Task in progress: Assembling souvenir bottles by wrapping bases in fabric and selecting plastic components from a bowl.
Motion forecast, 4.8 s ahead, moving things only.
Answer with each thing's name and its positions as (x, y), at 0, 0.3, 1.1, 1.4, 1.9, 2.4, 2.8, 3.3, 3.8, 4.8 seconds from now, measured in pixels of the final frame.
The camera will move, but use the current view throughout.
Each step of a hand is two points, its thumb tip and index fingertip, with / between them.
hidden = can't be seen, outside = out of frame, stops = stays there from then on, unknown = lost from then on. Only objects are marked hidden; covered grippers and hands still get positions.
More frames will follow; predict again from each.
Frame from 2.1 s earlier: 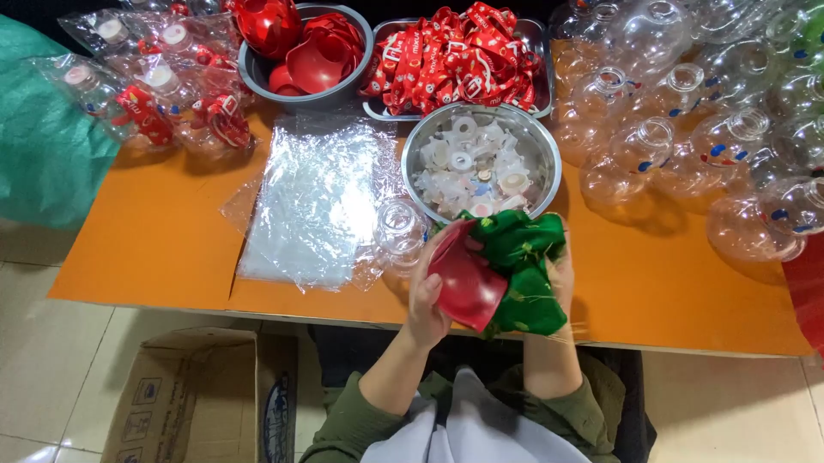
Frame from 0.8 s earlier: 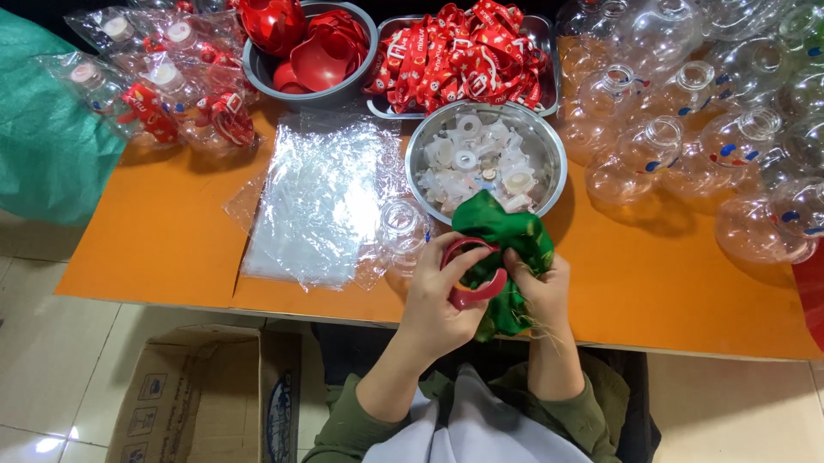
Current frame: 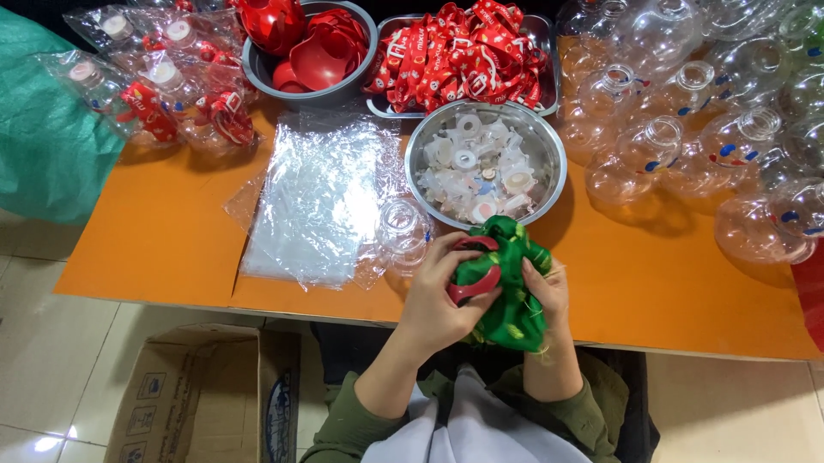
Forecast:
red curved plastic shell: (472, 271) (448, 262) (454, 276) (440, 264) (441, 266) (462, 254) (455, 225) (459, 230) (481, 224) (463, 235)
green cloth: (507, 280) (488, 279) (483, 292) (490, 276) (477, 265) (468, 258) (462, 274) (487, 272) (479, 268) (483, 282)
left hand: (501, 290)/(479, 256) (468, 262)/(461, 254) (478, 283)/(470, 272) (489, 281)/(452, 240) (434, 282)/(430, 223) (460, 261)/(460, 204) (445, 229)/(452, 191) (459, 237)/(452, 194) (465, 236)/(470, 199) (440, 238)/(461, 203)
right hand: (516, 256)/(509, 247) (500, 271)/(502, 253) (460, 341)/(480, 249) (473, 296)/(485, 239) (472, 278)/(468, 261) (477, 271)/(455, 269) (467, 313)/(448, 256) (461, 272)/(463, 270) (463, 282)/(462, 249) (461, 279)/(467, 290)

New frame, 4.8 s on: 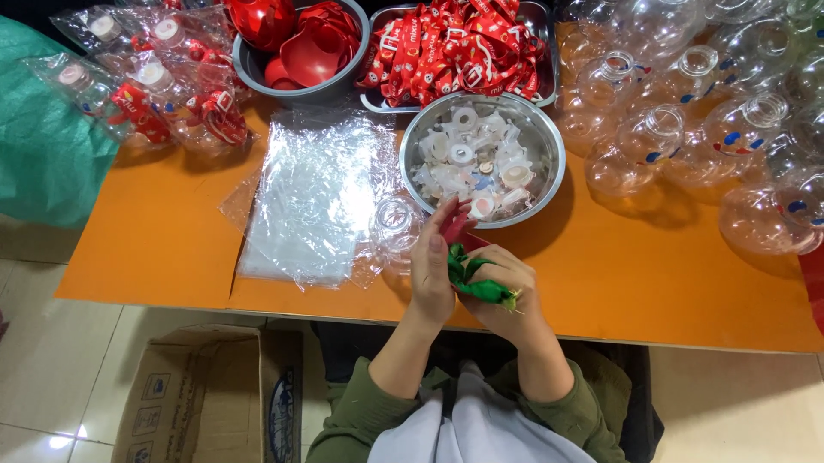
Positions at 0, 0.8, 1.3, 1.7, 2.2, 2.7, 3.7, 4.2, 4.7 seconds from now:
red curved plastic shell: (457, 233) (461, 238) (467, 234) (456, 231) (459, 235) (464, 239) (464, 274) (464, 263) (475, 266)
green cloth: (479, 280) (479, 285) (478, 283) (474, 276) (471, 282) (499, 283) (525, 245) (507, 265) (518, 245)
left hand: (433, 237)/(455, 199) (431, 234)/(470, 201) (447, 241)/(463, 201) (438, 240)/(450, 201) (412, 240)/(458, 196) (451, 252)/(454, 198) (435, 231)/(459, 207) (442, 239)/(462, 208) (459, 246)/(474, 216)
right hand: (457, 277)/(462, 288) (456, 289)/(459, 292) (455, 289)/(459, 272) (454, 283)/(458, 282) (454, 291)/(453, 286) (460, 284)/(483, 287) (503, 259)/(538, 222) (490, 282)/(502, 267) (496, 267)/(511, 253)

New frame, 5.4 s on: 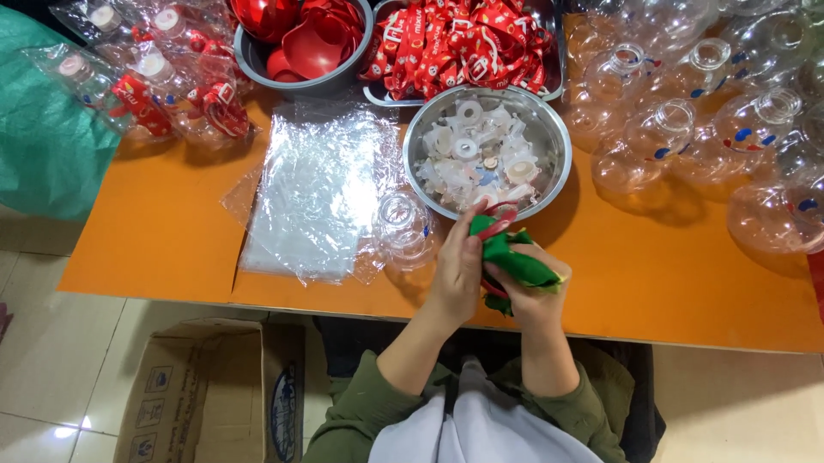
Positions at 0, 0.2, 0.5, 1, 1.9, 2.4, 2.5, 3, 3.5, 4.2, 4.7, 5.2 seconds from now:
red curved plastic shell: (493, 238) (495, 250) (481, 232) (466, 224) (503, 255) (480, 245) (469, 244) (465, 257) (458, 250) (460, 247) (460, 248) (461, 258)
green cloth: (515, 261) (525, 254) (500, 260) (484, 249) (532, 265) (528, 270) (512, 278) (494, 291) (492, 299) (493, 294) (485, 284) (551, 246)
left hand: (475, 237)/(484, 200) (476, 241)/(491, 202) (458, 236)/(471, 197) (439, 235)/(455, 188) (485, 250)/(478, 200) (507, 253)/(462, 197) (484, 249)/(464, 203) (470, 252)/(476, 205) (446, 250)/(471, 205) (450, 248)/(474, 203) (450, 241)/(468, 202) (447, 248)/(460, 203)
right hand: (483, 265)/(495, 254) (520, 248)/(530, 244) (472, 267)/(476, 252) (446, 296)/(461, 244) (516, 285)/(524, 254) (482, 295)/(512, 271) (475, 309)/(490, 281) (480, 310)/(465, 291) (485, 318)/(475, 311) (493, 318)/(474, 298) (461, 295)/(452, 281) (555, 247)/(562, 238)

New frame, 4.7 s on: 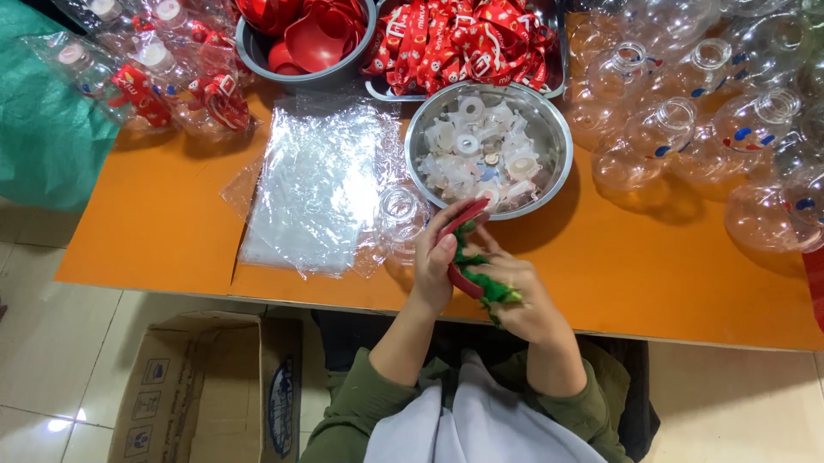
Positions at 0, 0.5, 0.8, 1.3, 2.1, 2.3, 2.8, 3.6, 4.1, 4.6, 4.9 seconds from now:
red curved plastic shell: (462, 244) (463, 254) (467, 255) (470, 256) (485, 267) (511, 292) (480, 311) (465, 303) (469, 302) (442, 305) (433, 291)
green cloth: (487, 280) (552, 243) (534, 245) (531, 234) (563, 226) stops
clear plastic bottle: (404, 220) (404, 220) (404, 220) (404, 220) (404, 220) (404, 220) (404, 220) (420, 232) (429, 236) stops
left hand: (452, 237)/(471, 198) (450, 244)/(463, 199) (452, 245)/(467, 200) (459, 248)/(471, 202) (497, 279)/(487, 212) (536, 339)/(497, 225) (381, 246)/(358, 200) (448, 255)/(391, 222) (439, 280)/(383, 226) (424, 291)/(423, 302) (421, 272)/(419, 272)
right hand: (463, 291)/(454, 277) (555, 244)/(563, 236) (543, 238)/(566, 223) (543, 240)/(572, 214) (539, 259)/(527, 242) (539, 286)/(510, 275) (507, 284)/(500, 307) (482, 272)/(481, 296) (481, 271)/(479, 296) (454, 274)/(451, 298) (450, 272)/(445, 290)

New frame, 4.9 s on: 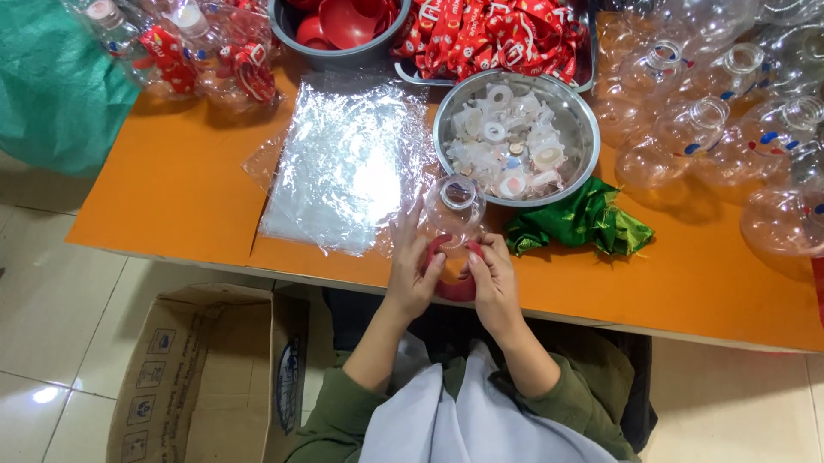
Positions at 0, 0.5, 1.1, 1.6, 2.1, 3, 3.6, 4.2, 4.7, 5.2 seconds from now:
red curved plastic shell: (455, 273) (461, 281) (457, 266) (454, 266) (451, 270) (451, 267) (449, 266) (447, 264) stops
left hand: (447, 252)/(442, 253) (444, 266)/(451, 266) (439, 248)/(443, 258) (438, 244)/(444, 244) (437, 242)/(436, 247) (431, 236)/(422, 245) (431, 233)/(421, 239) (424, 226)/(418, 235) (418, 220)/(414, 230) (415, 221)/(411, 234)
right hand: (473, 255)/(465, 273) (477, 255)/(480, 277) (466, 241)/(470, 253) (462, 237)/(467, 250) (463, 234)/(467, 250) (465, 233)/(467, 240) (465, 232)/(467, 242) (467, 227)/(472, 241) stops

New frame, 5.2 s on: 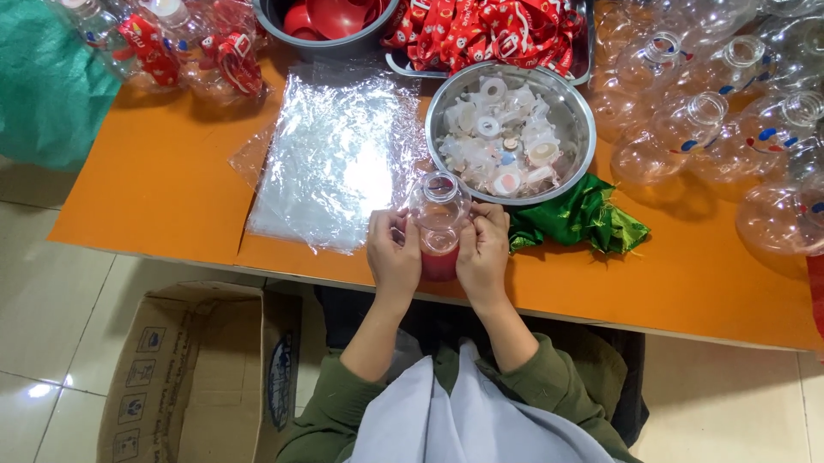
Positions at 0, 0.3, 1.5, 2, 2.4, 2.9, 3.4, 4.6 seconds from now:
red curved plastic shell: (439, 258) (436, 259) (439, 254) (441, 251) (430, 241) (399, 217) (392, 217) (385, 217)
clear plastic bottle: (439, 215) (437, 216) (437, 224) (442, 227) (434, 215) (407, 196) (396, 192) (388, 198)
left hand: (410, 219)/(406, 233) (407, 218)/(404, 233) (408, 223)/(406, 243) (416, 238)/(412, 243) (453, 249)/(407, 210) (411, 210)/(380, 175) (390, 204)/(363, 174) (490, 140)/(468, 109)
right hand: (465, 221)/(466, 241) (466, 220)/(462, 234) (474, 211)/(468, 232) (480, 214)/(469, 229) (463, 231)/(469, 210) (426, 228)/(437, 190) (428, 232)/(438, 190) (521, 154)/(533, 112)

